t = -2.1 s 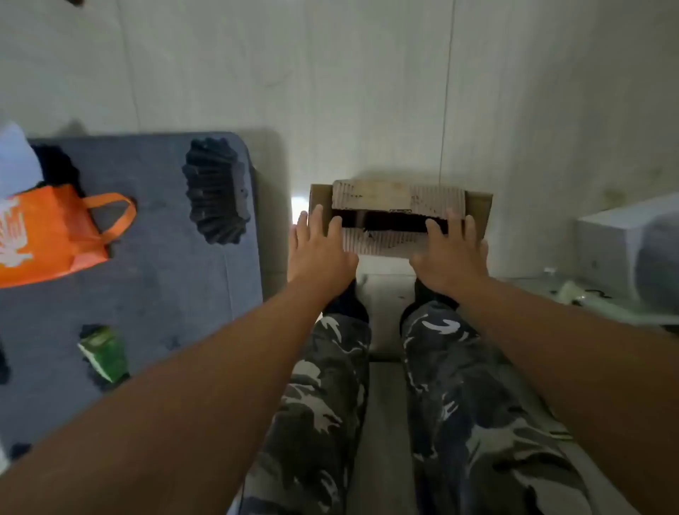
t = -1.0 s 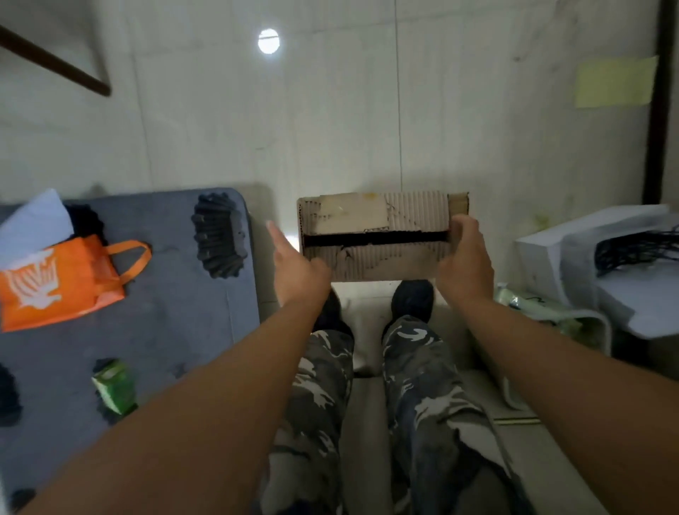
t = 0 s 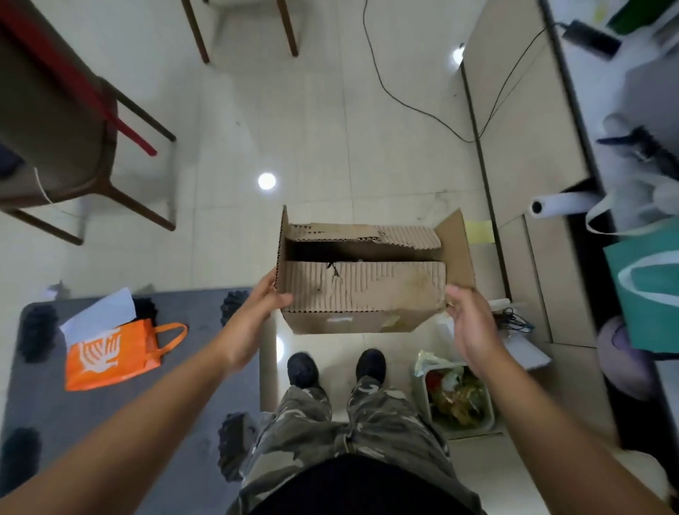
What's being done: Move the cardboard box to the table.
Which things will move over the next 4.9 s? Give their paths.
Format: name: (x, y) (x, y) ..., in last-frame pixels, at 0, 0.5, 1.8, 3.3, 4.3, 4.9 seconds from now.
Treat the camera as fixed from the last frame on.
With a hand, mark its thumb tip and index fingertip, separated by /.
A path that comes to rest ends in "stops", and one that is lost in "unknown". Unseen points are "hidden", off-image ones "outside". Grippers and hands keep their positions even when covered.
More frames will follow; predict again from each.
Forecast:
taped brown cardboard box: (366, 276) (383, 234) outside outside outside outside
left hand: (293, 301)/(293, 274) (318, 249)/(299, 206) outside outside outside outside
right hand: (443, 288)/(436, 279) (432, 268)/(455, 233) (357, 1)/outside outside outside outside

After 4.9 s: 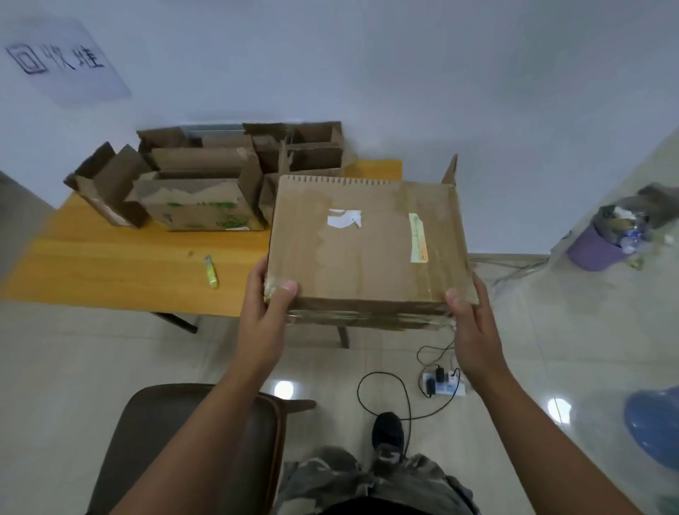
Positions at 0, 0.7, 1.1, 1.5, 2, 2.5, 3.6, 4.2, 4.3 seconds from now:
taped brown cardboard box: (368, 251) (289, 159) (230, 133) (175, 111) (115, 94) (99, 121) (34, 269) (57, 264) (43, 264)
left hand: (292, 283)/(278, 252) (232, 195)/(226, 182) (178, 170)/(168, 165) (122, 145)/(117, 141) (71, 121)/(62, 109) (77, 158)/(66, 141) outside (19, 287)/outside (4, 287)/outside
right hand: (449, 291)/(458, 265) (342, 179)/(355, 164) (285, 156)/(292, 129) (228, 131)/(238, 107) (149, 122)/(184, 106) (139, 156)/(162, 131) (89, 271)/(118, 241) (116, 272)/(134, 253) (112, 275)/(129, 258)

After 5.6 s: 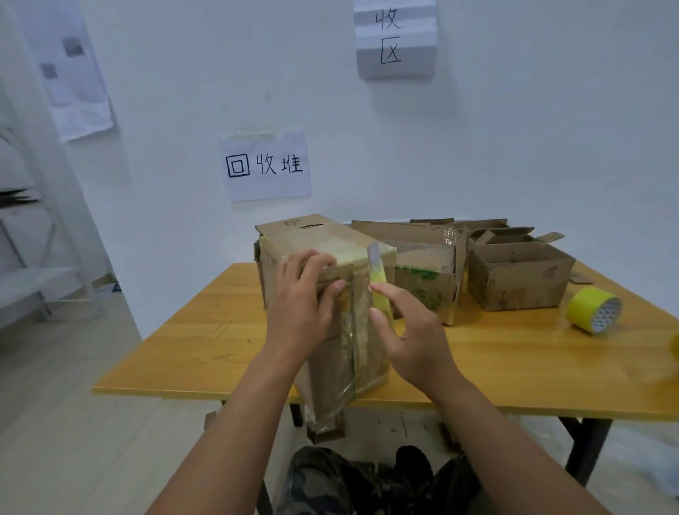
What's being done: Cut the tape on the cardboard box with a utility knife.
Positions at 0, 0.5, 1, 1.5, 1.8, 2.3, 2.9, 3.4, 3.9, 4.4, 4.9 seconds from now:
taped brown cardboard box: (334, 303) (332, 305) (333, 306) (335, 306) (333, 304) (333, 301) (340, 274) (333, 285) (331, 292) (330, 295) (313, 305)
yellow utility knife: (378, 278) (364, 297) (361, 290) (361, 303) (361, 327) (365, 361) (393, 293) (377, 288) (384, 302) (404, 309) (391, 289)
left hand: (338, 281)/(331, 263) (339, 275)/(334, 262) (340, 273)/(335, 260) (340, 272)/(335, 260) (342, 278)/(333, 259) (343, 308)/(305, 254) (302, 223)/(231, 185) (361, 301)/(343, 268) (336, 296)/(320, 271) (329, 295)/(314, 272) (349, 300)/(329, 295)
right hand: (373, 310)/(370, 281) (359, 324)/(363, 282) (360, 319)/(364, 280) (361, 332)/(362, 294) (360, 352)/(362, 313) (364, 393)/(363, 350) (389, 299)/(386, 287) (376, 292)/(371, 288) (381, 307)/(373, 294) (406, 314)/(392, 307) (392, 297)/(388, 277)

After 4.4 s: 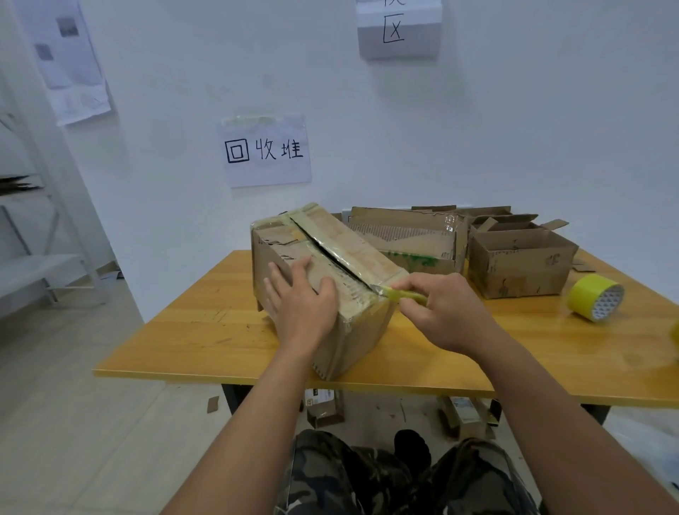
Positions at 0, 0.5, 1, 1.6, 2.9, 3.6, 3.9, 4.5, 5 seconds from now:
taped brown cardboard box: (327, 280) (309, 290) (288, 316) stops
yellow utility knife: (401, 294) (388, 274) (376, 271) (394, 270) (372, 273) (385, 285) (382, 299) (381, 308) (384, 291)
left hand: (325, 280)/(310, 257) (345, 285)/(326, 280) (315, 278)/(323, 273) (346, 278)/(339, 283) (332, 260)/(332, 277) (331, 257)/(329, 275) stops
right hand: (402, 299)/(388, 292) (389, 281)/(384, 261) (374, 276)/(374, 253) (396, 272)/(394, 261) (390, 276)/(372, 264) (395, 289)/(387, 274) (376, 306)/(384, 289) (375, 310)/(379, 296) (384, 293)/(385, 281)

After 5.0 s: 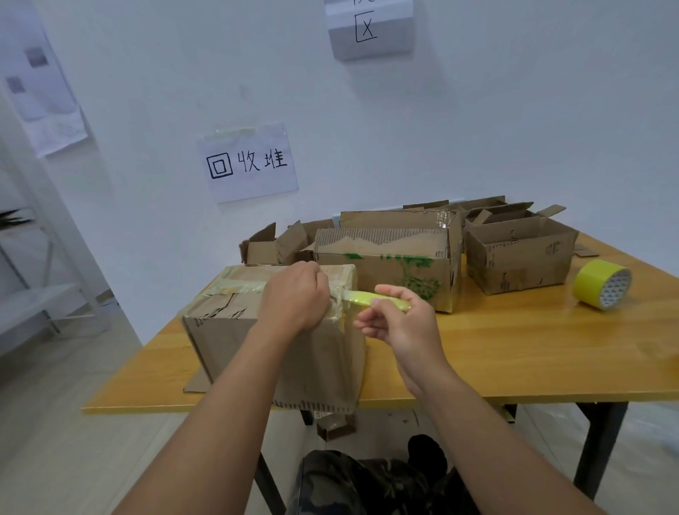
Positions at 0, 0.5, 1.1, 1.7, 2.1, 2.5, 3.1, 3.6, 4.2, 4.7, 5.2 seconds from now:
taped brown cardboard box: (280, 334) (282, 335) (285, 331) (283, 333) (284, 333) (281, 333) (278, 333) (292, 337) (270, 280) (328, 298) (323, 293)
yellow utility knife: (375, 301) (396, 276) (365, 294) (389, 284) (384, 285) (383, 287) (396, 277) (367, 293) (367, 272) (414, 250) (383, 260)
left hand: (315, 269)/(315, 283) (314, 267)/(317, 281) (302, 261)/(308, 265) (314, 278)/(323, 278) (326, 294)/(336, 266) (324, 285)/(333, 264) (322, 284)/(321, 272) (251, 289)/(218, 270) (255, 272)/(186, 244) (292, 307)/(265, 253) (316, 305)/(267, 246)
right hand: (374, 303)/(375, 290) (408, 275)/(406, 266) (374, 297)/(369, 291) (389, 280)/(388, 275) (392, 282)/(387, 273) (393, 285)/(384, 282) (386, 270)/(382, 250) (358, 298)/(350, 277) (347, 306)/(348, 272) (366, 277)/(406, 226) (354, 309)/(377, 270)

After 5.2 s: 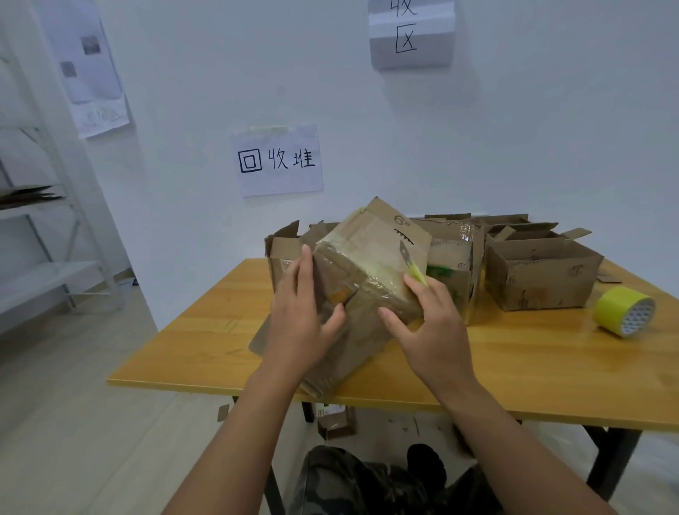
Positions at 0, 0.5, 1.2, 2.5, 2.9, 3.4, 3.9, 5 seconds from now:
taped brown cardboard box: (352, 292) (354, 287) (334, 287) (336, 303) (335, 306) (348, 311) (349, 311) (324, 273)
yellow utility knife: (413, 265) (399, 257) (384, 276) (366, 241) (350, 235) (315, 212) (340, 207) (362, 248)
left hand: (344, 303)/(303, 242) (343, 301)/(305, 233) (314, 297)/(295, 257) (324, 296)/(307, 268) (321, 295)/(304, 267) (336, 303)/(324, 278) (327, 300)/(315, 272) (356, 307)/(291, 266)
right hand: (381, 310)/(405, 275) (366, 296)/(394, 277) (359, 329)/(373, 280) (362, 239)/(366, 255) (349, 237)/(356, 249) (315, 226)/(329, 226) (334, 214)/(343, 222) (356, 251)/(340, 267)

